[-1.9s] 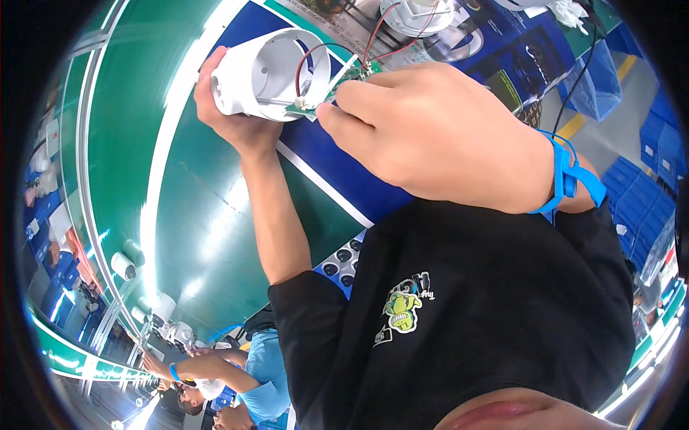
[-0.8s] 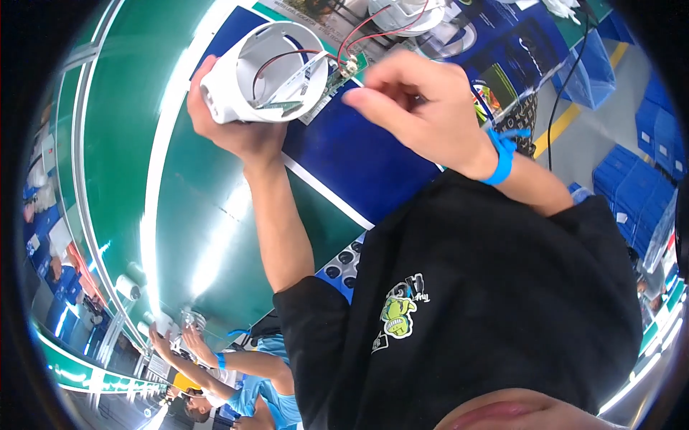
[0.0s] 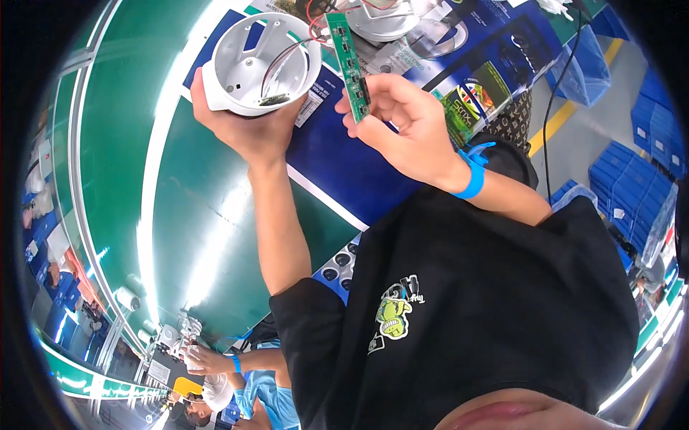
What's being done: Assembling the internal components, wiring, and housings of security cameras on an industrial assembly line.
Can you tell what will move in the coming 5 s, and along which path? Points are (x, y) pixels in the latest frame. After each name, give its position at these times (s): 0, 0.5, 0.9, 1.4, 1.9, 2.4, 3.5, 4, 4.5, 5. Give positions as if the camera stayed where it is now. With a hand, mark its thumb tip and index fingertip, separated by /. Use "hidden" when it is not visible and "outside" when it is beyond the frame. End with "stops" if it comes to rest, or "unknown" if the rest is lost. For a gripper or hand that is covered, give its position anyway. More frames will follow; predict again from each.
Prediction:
white cylindrical camera housing: (262, 64) (287, 63) (256, 72) (237, 90) (246, 89) (249, 88) (264, 104) (290, 83) (285, 89) (285, 87)
narrow green circuit board: (274, 100) (315, 95) (291, 99) (270, 108) (276, 114) (282, 112) hidden hidden hidden hidden
green circuit board with buttons: (348, 67) (364, 47) (334, 52) (286, 53) (274, 50) (271, 48) (286, 75) (301, 71) (274, 88) (274, 84)
left hand: (313, 81)/(199, 71) (319, 79)/(222, 53) (297, 73)/(200, 75) (273, 87)/(188, 99) (268, 89)/(193, 92) (264, 86)/(194, 85) (302, 137)/(219, 80) (323, 112)/(259, 57) (319, 113)/(256, 64) (318, 109)/(259, 63)
right hand: (356, 122)/(349, 91) (364, 98)/(370, 86) (355, 72)/(356, 36) (312, 62)/(307, 46) (295, 50)/(315, 53) (291, 41)/(333, 52) (293, 104)/(288, 62) (328, 52)/(302, 37) (310, 74)/(283, 46) (303, 73)/(282, 36)

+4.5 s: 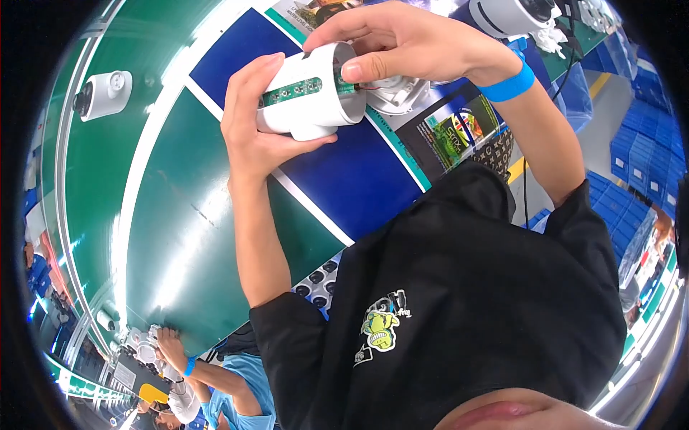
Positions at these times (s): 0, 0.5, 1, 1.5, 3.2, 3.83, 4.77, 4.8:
white cylindrical camera housing: (308, 92) (309, 90) (324, 81) (339, 57) (316, 56) (306, 58) (336, 31) (336, 30)
narrow green circuit board: hidden hidden (366, 70) (371, 53) hidden hidden hidden hidden
green circuit board with buttons: (301, 89) (297, 86) (308, 74) (309, 52) hidden hidden (317, 21) (317, 20)
white ribbed motor assembly: (394, 94) (394, 94) (394, 94) (394, 94) (381, 32) (364, 35) (411, 20) (440, 2)
left hand: (337, 126)/(285, 58) (336, 122)/(288, 57) (349, 113)/(303, 45) (363, 98)/(315, 23) (343, 96)/(285, 24) (328, 100)/(267, 29) (369, 85)/outside (367, 84)/outside
right hand: (350, 81)/(320, 45) (337, 79)/(316, 34) (367, 46)/(339, 26) (453, 24)/outside (542, 31)/(544, 25) (572, 57)/(581, 37) (397, 66)/outside (396, 62)/outside

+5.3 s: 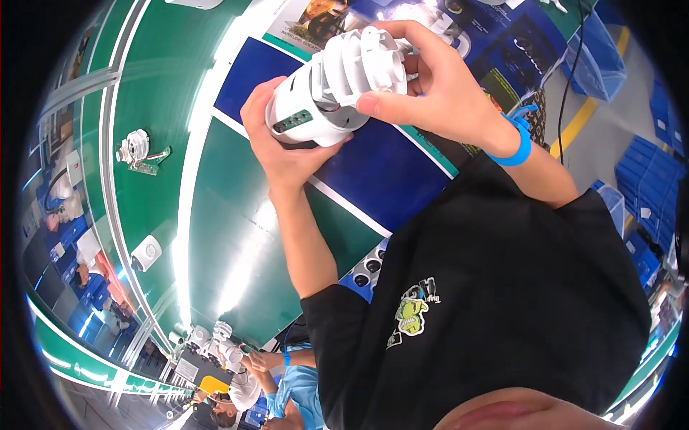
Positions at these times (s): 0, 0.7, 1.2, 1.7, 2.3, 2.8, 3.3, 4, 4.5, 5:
white cylindrical camera housing: (307, 110) (273, 75) (274, 75) (276, 61) (274, 46) (285, 23) outside outside outside hidden
white ribbed motor assembly: (362, 67) (300, 54) (291, 53) (259, 20) (262, 33) outside outside outside hidden hidden
left hand: (353, 138)/(274, 85) (331, 91)/(246, 68) (321, 79)/(260, 53) (325, 68)/(257, 48) (320, 60)/(249, 43) (328, 45)/(254, 20) (342, 9)/outside outside outside unknown
right hand: (361, 110)/(363, 38) (323, 90)/(299, 26) (322, 94)/(285, 29) (288, 67)/(265, 2) (257, 27)/(255, 20) outside/(275, 20) outside/(284, 18) outside outside/(299, 1) outside

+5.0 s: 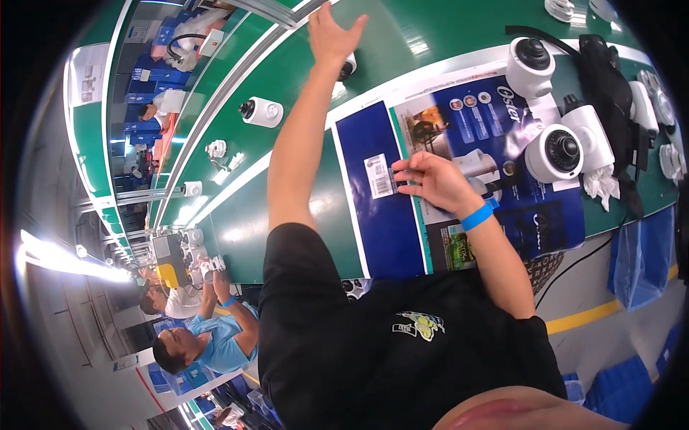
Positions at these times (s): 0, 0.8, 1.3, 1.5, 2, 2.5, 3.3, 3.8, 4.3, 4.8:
white cylindrical camera housing: (531, 68) (531, 68) (531, 68) (531, 68) (411, 95) (407, 107) (420, 110) (346, 97) (375, 106) (377, 111)
white ribbed motor assembly: (560, 9) (560, 9) (560, 9) (560, 9) (560, 9) (560, 9) (495, 6) (454, 172) (468, 158) (468, 158)
narrow green circuit board: hidden hidden hidden hidden hidden hidden hidden (434, 178) (447, 176) (464, 171)
green circuit board with buttons: hidden hidden hidden hidden hidden hidden hidden (409, 142) (432, 140) (437, 137)
left hand: (366, 22)/(329, 3) outside outside (566, 81)/(569, 42) (417, 120)/(393, 73) (417, 132)/(386, 90) (427, 135)/(396, 91) (370, 110)/(328, 102) (401, 128)/(349, 97) (399, 124)/(351, 95)
right hand: (419, 157)/(416, 164) (405, 151)/(395, 154) (393, 149)/(382, 154) (392, 151)/(380, 156) (390, 162)/(385, 166) (453, 22)/(486, 19) (478, 17)/(530, 4) (451, 190)/(488, 129) (455, 144)/(463, 138) (461, 220)/(462, 190)

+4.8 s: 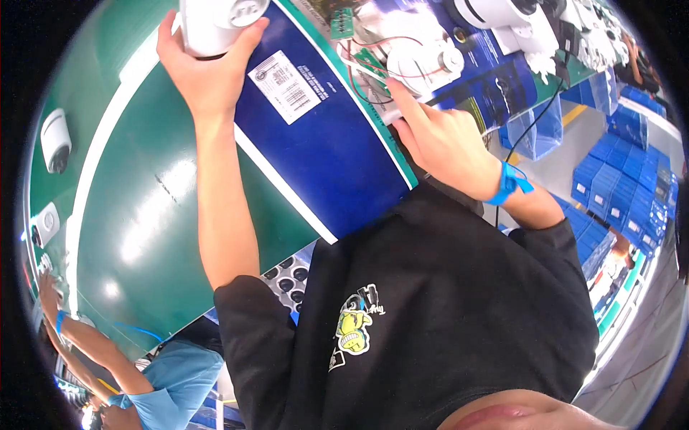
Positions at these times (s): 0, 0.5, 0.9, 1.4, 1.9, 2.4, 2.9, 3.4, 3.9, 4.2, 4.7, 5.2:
white cylindrical camera housing: (221, 21) (224, 22) (228, 13) (263, 8) (260, 16) (293, 21) (304, 19) (302, 21) (304, 23) (308, 21) stops
narrow green circuit board: (371, 67) (380, 55) (379, 45) (370, 94) (366, 115) (408, 31) (390, 6) (383, 5) (383, 9) (388, 10) (379, 17) (349, 19)
green circuit board with buttons: (342, 23) (342, 23) (342, 23) (342, 23) (342, 23) outside hidden hidden hidden hidden (388, 10) (388, 10)
left hand: (265, 25)/(172, 19) (269, 25)/(175, 17) (275, 25)/(179, 10) (291, 43)/outside (296, 49)/outside (296, 57)/outside (304, 55)/outside (306, 60)/outside (308, 59)/outside (306, 59)/outside (294, 58)/outside (303, 60)/outside
right hand: (399, 129)/(392, 89) (396, 100)/(383, 74) (404, 74)/(403, 64) (397, 79)/(385, 69) (381, 82)/(395, 94) (476, 12)/(452, 16) (427, 16)/outside (423, 19)/outside (422, 22)/outside (420, 18)/outside (411, 33)/(406, 13) (380, 29)/(371, 3)

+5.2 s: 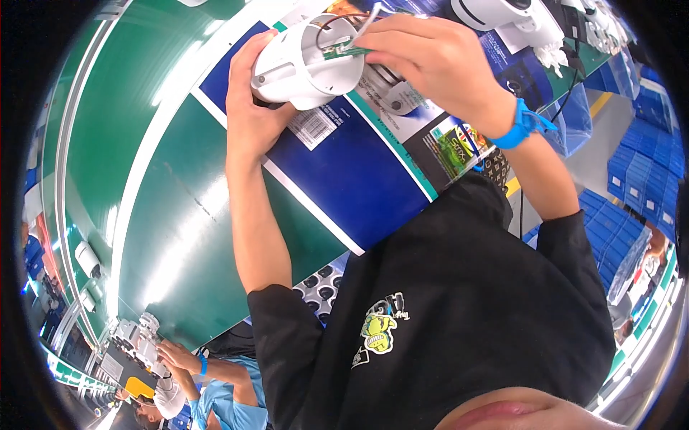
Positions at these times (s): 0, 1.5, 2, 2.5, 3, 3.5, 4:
white cylindrical camera housing: (308, 62) (308, 72) (321, 75) (318, 81) (318, 81) (309, 65) (306, 62)
narrow green circuit board: (344, 49) (328, 62) (336, 69) (336, 64) (337, 60) (337, 56) (331, 55)
left hand: (310, 94)/(273, 37) (313, 101)/(278, 49) (309, 106)/(286, 55) (312, 109)/(290, 53) (309, 110)/(287, 52) (304, 103)/(277, 46) (302, 103)/(269, 44)
right hand: (373, 59)/(357, 37) (415, 31)/(367, 4) outside outside outside outside (364, 26)/outside

